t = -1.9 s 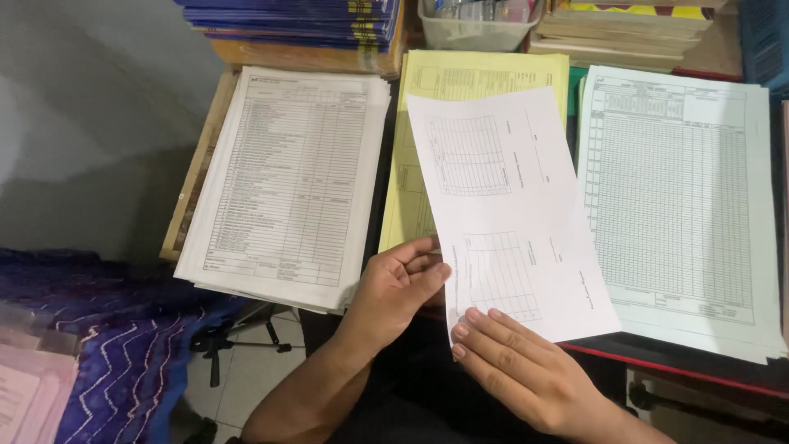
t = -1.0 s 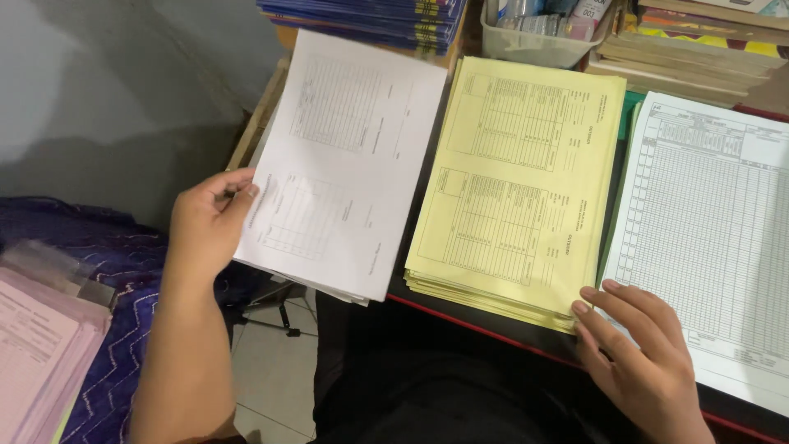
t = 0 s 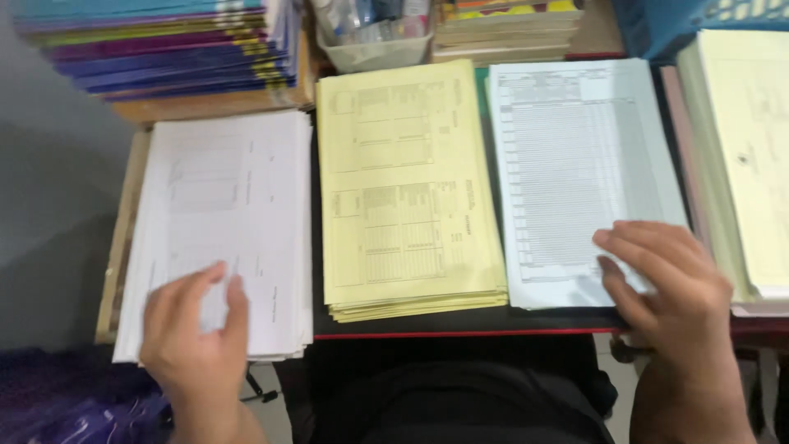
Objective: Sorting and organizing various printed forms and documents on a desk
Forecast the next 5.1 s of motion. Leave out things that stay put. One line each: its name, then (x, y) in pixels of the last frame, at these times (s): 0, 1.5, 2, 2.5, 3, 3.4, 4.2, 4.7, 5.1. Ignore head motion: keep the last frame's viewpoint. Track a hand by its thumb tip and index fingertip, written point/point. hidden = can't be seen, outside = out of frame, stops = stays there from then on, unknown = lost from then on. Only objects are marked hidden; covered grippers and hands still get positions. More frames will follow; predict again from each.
yellow form with emblem: (752, 154) outside outside outside outside outside outside stops
left hand: (227, 274)/(223, 270) (391, 286)/(389, 286) stops
right hand: (604, 255)/(600, 241) (752, 225)/(770, 181) (758, 220)/(720, 191) (748, 228)/(726, 190) (748, 228)/(727, 192) (748, 229)/(731, 193) (744, 286)/(757, 234) (739, 284)/(727, 248) (742, 284)/(726, 257)

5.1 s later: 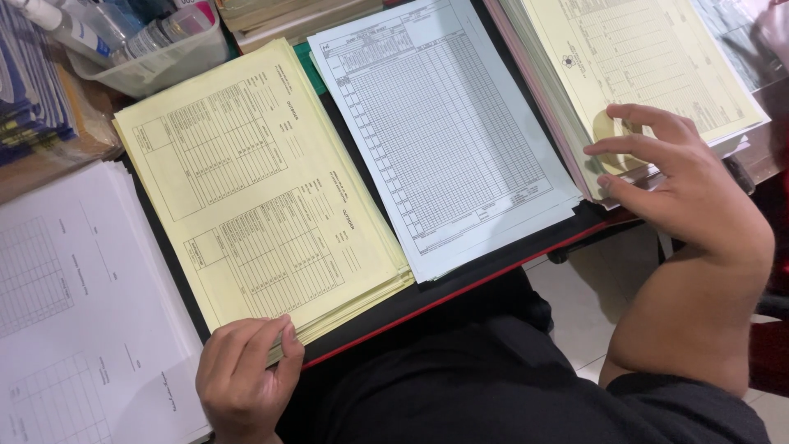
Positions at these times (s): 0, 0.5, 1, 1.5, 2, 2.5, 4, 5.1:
yellow form with emblem: (641, 55) (644, 57) (644, 59) (643, 59) (643, 58) (641, 56) (268, 191) (268, 189)
left hand: (285, 321)/(285, 324) (286, 321)/(285, 324) (286, 321)/(285, 323) (285, 321)/(285, 324) (284, 321)/(284, 323) (285, 321)/(284, 323) (210, 335)/(202, 309) (279, 326)/(270, 311)
right hand: (604, 182)/(586, 161) (615, 185)/(595, 157) (629, 179)/(604, 152) (631, 177)/(604, 154) (634, 172)/(600, 156) (635, 139)/(635, 122) (338, 299)/(323, 294) (311, 314)/(305, 304)

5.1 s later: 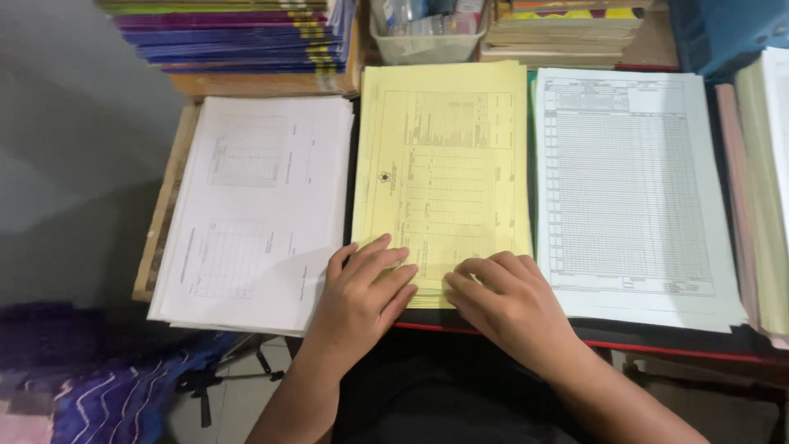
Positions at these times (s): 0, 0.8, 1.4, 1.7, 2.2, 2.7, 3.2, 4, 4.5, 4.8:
light blue grid form: (778, 136) outside outside outside (734, 161) (672, 208) (641, 213) (625, 195) stops
right hand: (449, 292)/(451, 280) outside outside outside (732, 265)/(719, 267) outside (735, 154)/(702, 135) (569, 236)/(543, 199) (555, 233)/(530, 212) (567, 234)/(532, 194)

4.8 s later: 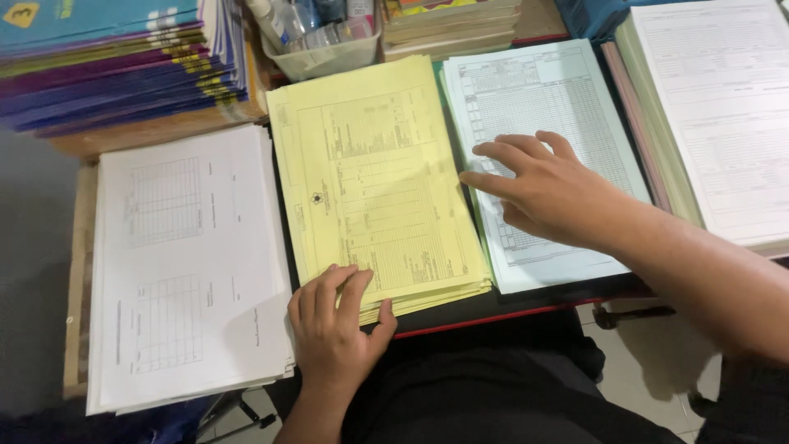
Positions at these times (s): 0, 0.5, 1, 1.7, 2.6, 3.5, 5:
white form with two logos: (725, 113) (725, 113) outside outside (389, 248) (340, 278) (158, 266)
left hand: (384, 298)/(368, 276) (385, 299)/(369, 275) (386, 298)/(369, 274) (386, 296)/(369, 274) (364, 281)/(393, 273) (275, 380)/(280, 362) (218, 354)/(218, 344)
right hand: (504, 210)/(463, 179) (709, 182)/(735, 145) (692, 180)/(711, 160) (730, 175)/(724, 173) (499, 338)/(491, 338) (504, 215)/(489, 229) (468, 266)/(459, 265)

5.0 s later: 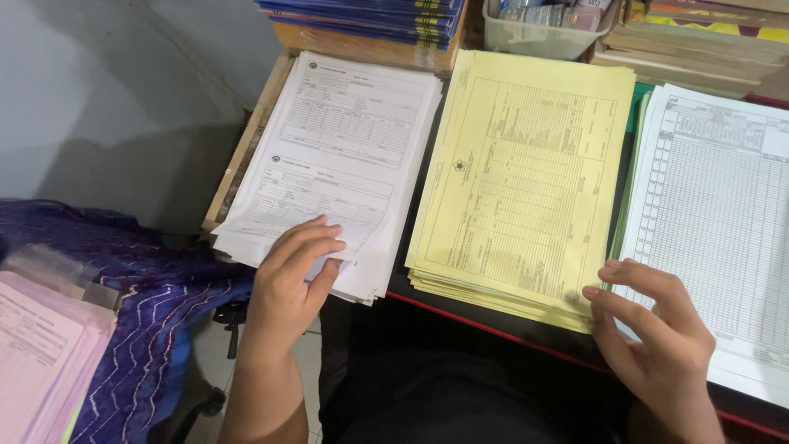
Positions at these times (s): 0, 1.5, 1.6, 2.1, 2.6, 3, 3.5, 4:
white form with two logos: (339, 160) (323, 161) stops
left hand: (336, 256)/(342, 248) (500, 298)/(507, 285) (502, 296)/(507, 285) (500, 296)/(508, 285) (499, 294)/(508, 281) (499, 292)/(510, 282) (502, 310)/(505, 281) (504, 303)/(507, 283)
right hand: (599, 298)/(591, 292) outside outside outside outside outside outside outside

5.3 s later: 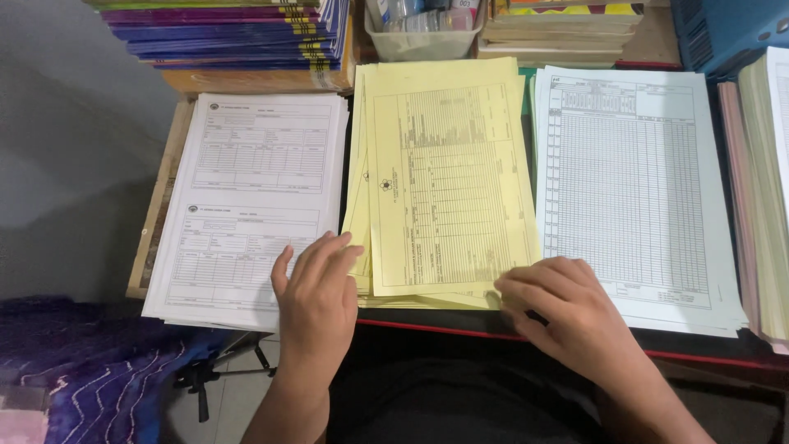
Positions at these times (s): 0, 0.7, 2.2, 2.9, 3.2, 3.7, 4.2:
left hand: (344, 275)/(359, 252) (396, 292)/(357, 258) (411, 192)/(367, 144) (421, 234)/(365, 166) (416, 298)/(367, 226) (415, 190)/(366, 152) (421, 160)/(379, 109)
right hand: (507, 306)/(498, 288) (502, 273)/(522, 215) (498, 284)/(504, 218) (481, 308)/(503, 217) (480, 309)/(499, 232) (484, 220)/(499, 174) (478, 164)/(495, 132)

